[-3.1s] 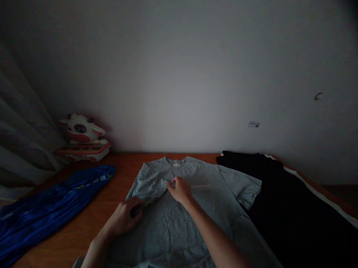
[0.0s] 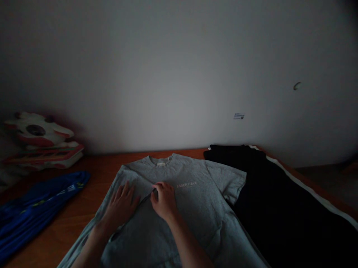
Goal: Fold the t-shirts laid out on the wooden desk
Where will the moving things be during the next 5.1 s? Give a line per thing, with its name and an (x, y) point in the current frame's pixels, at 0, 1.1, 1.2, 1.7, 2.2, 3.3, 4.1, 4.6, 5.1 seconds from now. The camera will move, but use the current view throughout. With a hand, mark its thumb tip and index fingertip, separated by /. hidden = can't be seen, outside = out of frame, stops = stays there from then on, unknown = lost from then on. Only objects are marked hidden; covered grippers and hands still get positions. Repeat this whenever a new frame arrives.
gray t-shirt: (164, 214) (166, 207) (166, 207) (166, 210) (167, 212) (167, 214) (166, 214) (165, 213) (165, 208)
right hand: (153, 193)/(151, 186) (214, 176)/(212, 172) (228, 174)/(227, 169) (236, 171)/(238, 171) (237, 169)/(241, 167) (206, 209)/(195, 191) (215, 214)/(207, 205) (215, 217)/(205, 207) (218, 214)/(211, 206)

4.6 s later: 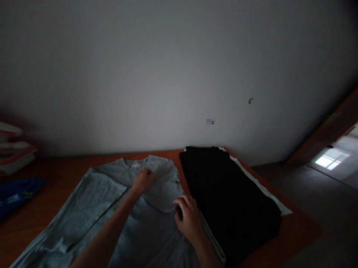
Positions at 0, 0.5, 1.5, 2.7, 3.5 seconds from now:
left hand: (154, 175)/(152, 173) (172, 163)/(169, 160) (151, 174)/(151, 171) (157, 189)/(156, 177) (140, 211)/(143, 194)
right hand: (182, 212)/(174, 204) (185, 209)/(180, 203) (173, 214)/(168, 212) (172, 215)/(169, 217) (149, 190)/(147, 178)

